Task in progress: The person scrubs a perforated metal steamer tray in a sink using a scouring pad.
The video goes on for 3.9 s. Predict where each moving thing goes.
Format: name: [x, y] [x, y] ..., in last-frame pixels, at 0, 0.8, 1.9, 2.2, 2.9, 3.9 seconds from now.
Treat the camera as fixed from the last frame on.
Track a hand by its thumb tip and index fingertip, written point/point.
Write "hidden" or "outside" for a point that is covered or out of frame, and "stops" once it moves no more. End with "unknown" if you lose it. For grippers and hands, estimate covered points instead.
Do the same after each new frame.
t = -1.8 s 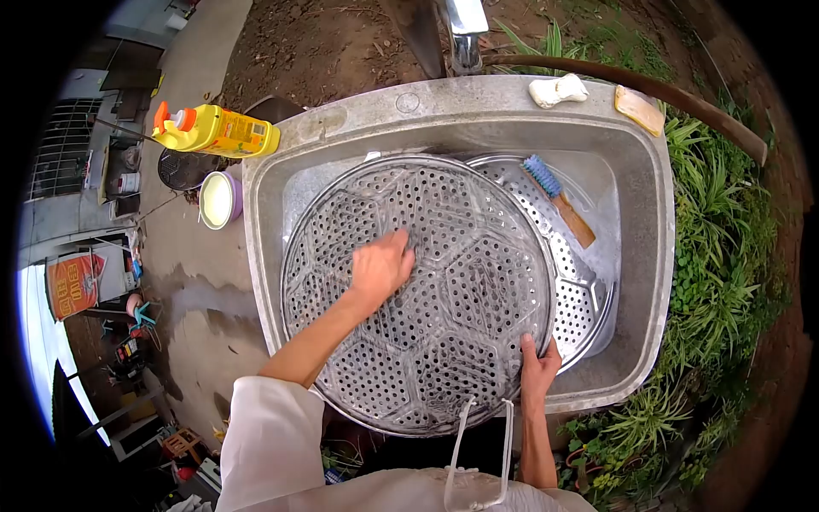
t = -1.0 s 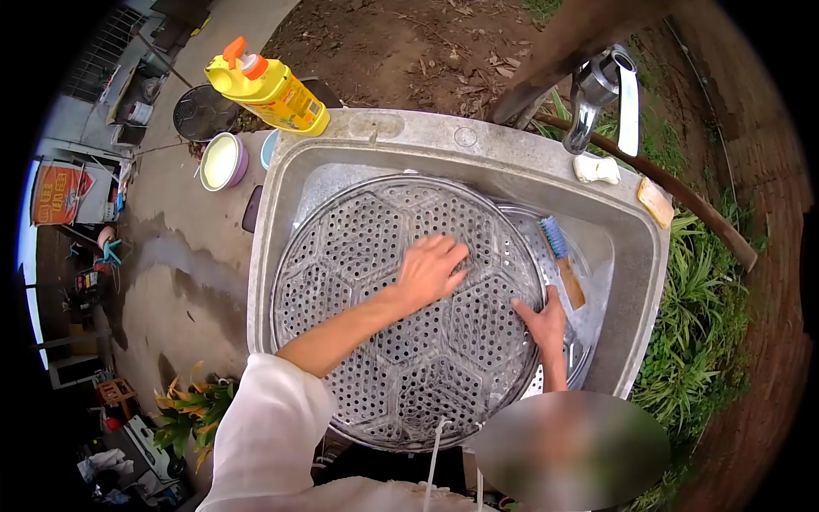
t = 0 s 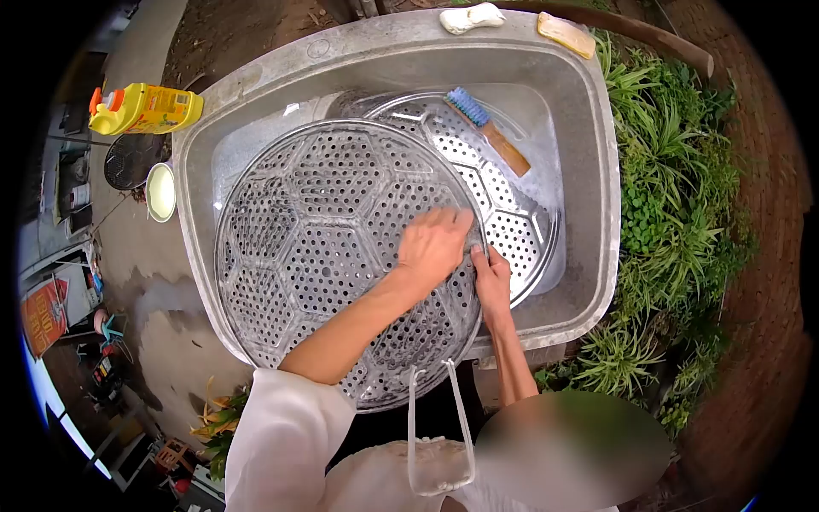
large round perforated metal steamer tray: [346, 266] [372, 251] [365, 240] [362, 240] stops
gray steel wool scouring pad: [458, 228] [476, 252] [474, 220] [399, 118] [390, 137] [444, 185]
left hand: [454, 249]/[456, 236] [462, 261]/[479, 251] [464, 226]/[481, 220] [395, 126]/[407, 113] [393, 151]/[396, 137] [431, 195]/[446, 186]
right hand: [474, 246]/[464, 253] [496, 251]/[475, 269] [465, 258]/[467, 265] [464, 260]/[467, 263] stops

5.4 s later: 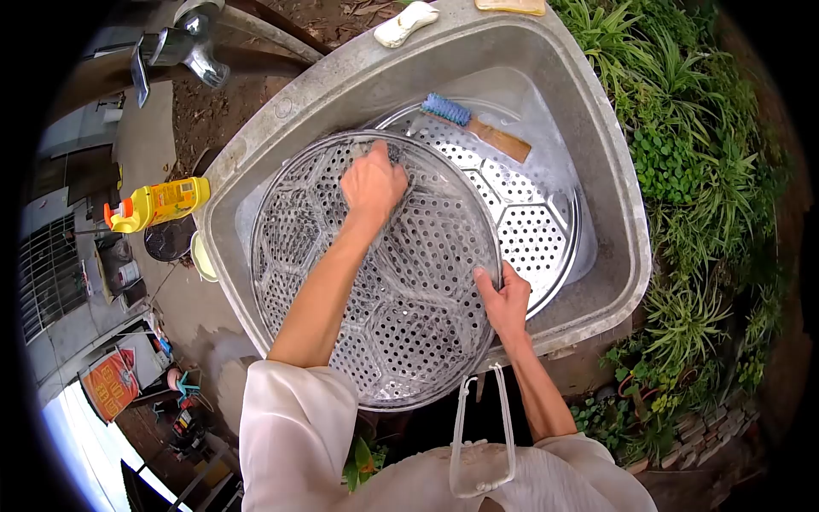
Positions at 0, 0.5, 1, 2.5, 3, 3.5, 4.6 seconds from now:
gray steel wool scouring pad: [389, 161] [394, 173] [368, 139] [332, 239] [381, 264] [380, 329] [434, 295]
left hand: [393, 170]/[380, 157] [397, 179]/[381, 170] [375, 143]/[360, 137] [333, 246]/[338, 224] [381, 261]/[379, 246] [383, 343]/[387, 332] [433, 311]/[434, 295]

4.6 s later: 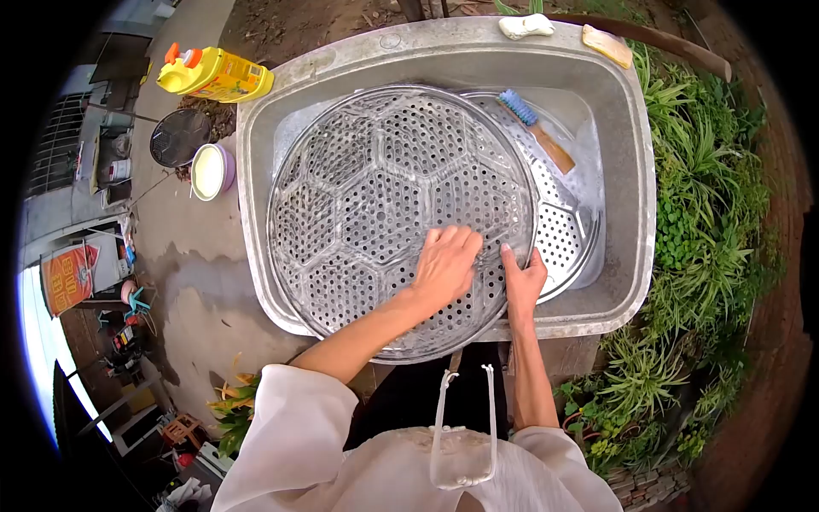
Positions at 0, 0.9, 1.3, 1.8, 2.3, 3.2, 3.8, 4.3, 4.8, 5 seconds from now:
large round perforated metal steamer tray: [401, 223] [401, 223] [401, 222] [405, 218] [406, 216] [404, 215] [403, 221] [412, 225] stops
gray steel wool scouring pad: [471, 251] [417, 213] [424, 220] [426, 174] [440, 158] [426, 241] [412, 241] [412, 216] [486, 249] [469, 289]
left hand: [463, 267]/[473, 251] [427, 232]/[429, 212] [438, 236]/[437, 222] [416, 183]/[428, 173] [443, 177]/[448, 161] [425, 246]/[431, 237] [419, 260]/[420, 250] [411, 226]/[411, 212] [490, 268]/[495, 255] [472, 303]/[477, 293]
right hand: [505, 247]/[512, 248] [510, 249]/[513, 252] [508, 253]/[512, 254] [509, 255]/[513, 254] [506, 256]/[510, 258] [509, 251]/[512, 257] [511, 250]/[510, 250] [510, 254]/[508, 259] [523, 255]/[513, 261] [528, 254]/[512, 264]

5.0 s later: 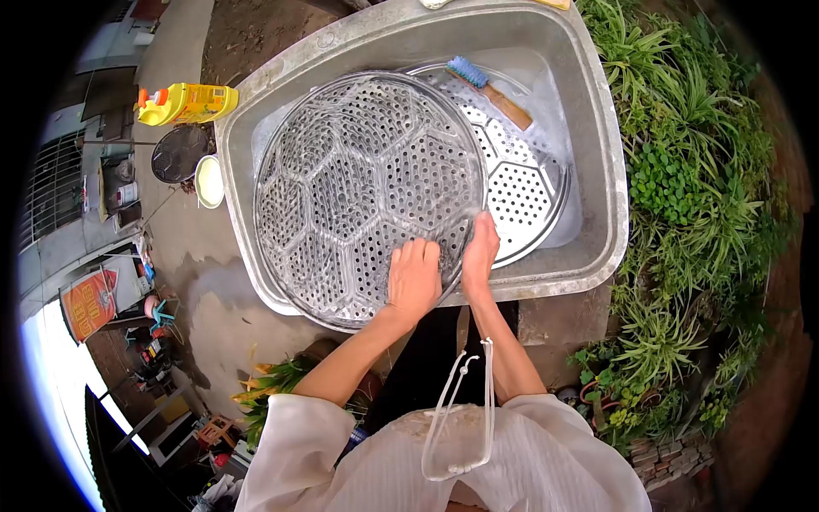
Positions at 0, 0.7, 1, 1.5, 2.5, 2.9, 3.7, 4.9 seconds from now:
large round perforated metal steamer tray: [369, 202] [362, 202] [296, 231] [157, 322] [340, 228] [346, 223] [373, 201] [382, 199]
gray steel wool scouring pad: [426, 255] [373, 316] [307, 357] [288, 318] [265, 261] [315, 257] [323, 170] [270, 169]
left hand: [433, 268]/[434, 258] [371, 332]/[380, 320] [336, 370]/[303, 348] [154, 391]/[146, 383] [265, 259]/[259, 255] [323, 264]/[311, 251] [329, 161]/[320, 160] [284, 175]/[278, 172]
right hand: [482, 213]/[470, 225] [470, 210]/[465, 204] [318, 287]/[329, 263] [324, 234]/[345, 209] [451, 238]/[461, 230] [433, 178]/[441, 171] [459, 208]/[464, 205] [463, 212]/[467, 211]

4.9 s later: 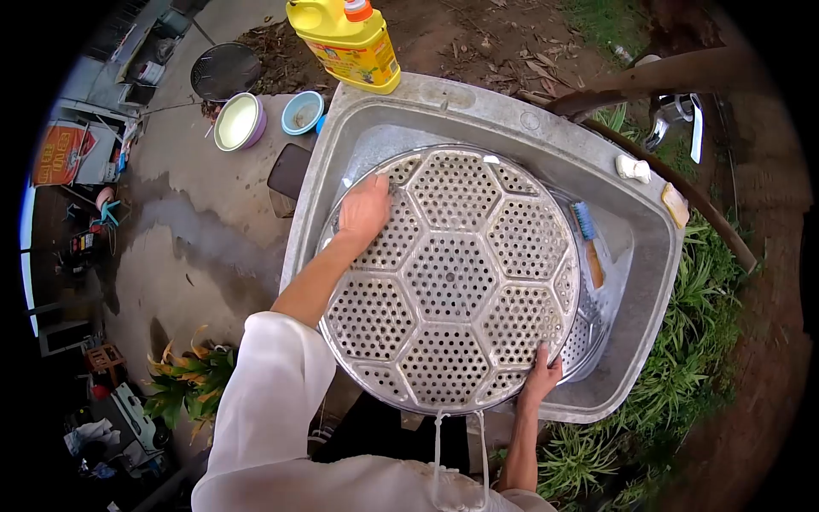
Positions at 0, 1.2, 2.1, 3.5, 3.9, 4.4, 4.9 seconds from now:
large round perforated metal steamer tray: [449, 278] [420, 275] [420, 275] hidden [455, 271] stops
gray steel wool scouring pad: [381, 191] [394, 77] [403, 167] [404, 252] [429, 162] [419, 230] [368, 219]
left hand: [392, 208]/[389, 201] outside [338, 59]/[347, 40] [400, 267]/[393, 254] [435, 190]/[435, 186] [418, 244]/[421, 229] [374, 225]/[370, 215]
right hand: [545, 344]/[544, 341] [408, 54]/[413, 56] [429, 146]/[408, 136] unknown

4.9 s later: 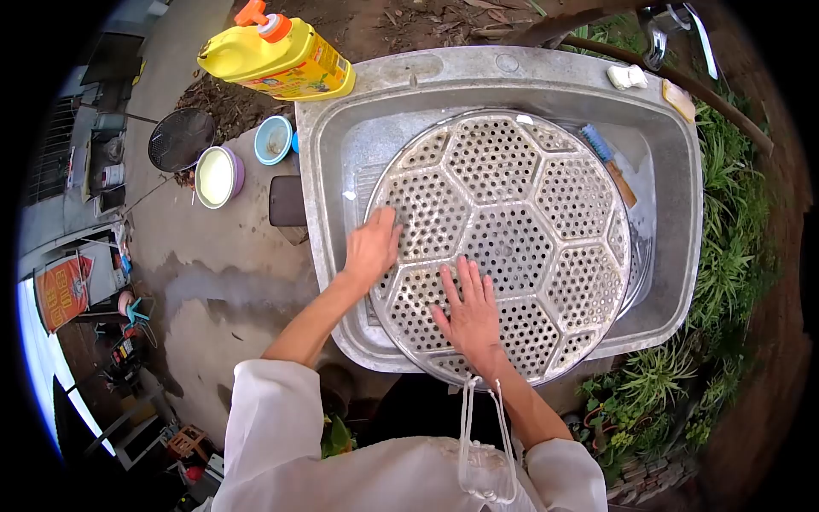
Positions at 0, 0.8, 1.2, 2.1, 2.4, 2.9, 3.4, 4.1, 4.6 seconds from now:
large round perforated metal steamer tray: [498, 249] [503, 243] [503, 246] [497, 257] [499, 288] [503, 261] [504, 252] [510, 249] [514, 246]
gray steel wool scouring pad: [389, 225] [413, 240] [440, 239] [400, 190] [400, 278] [402, 307] [389, 220] [398, 223] [442, 150]
left hand: [398, 228]/[390, 221] [421, 233]/[416, 225] [444, 245]/[442, 239] [411, 200]/[405, 179] [405, 289]/[398, 268] [407, 311]/[394, 299] [389, 230]/[384, 222] [401, 232]/[395, 225] [450, 170]/[446, 162]

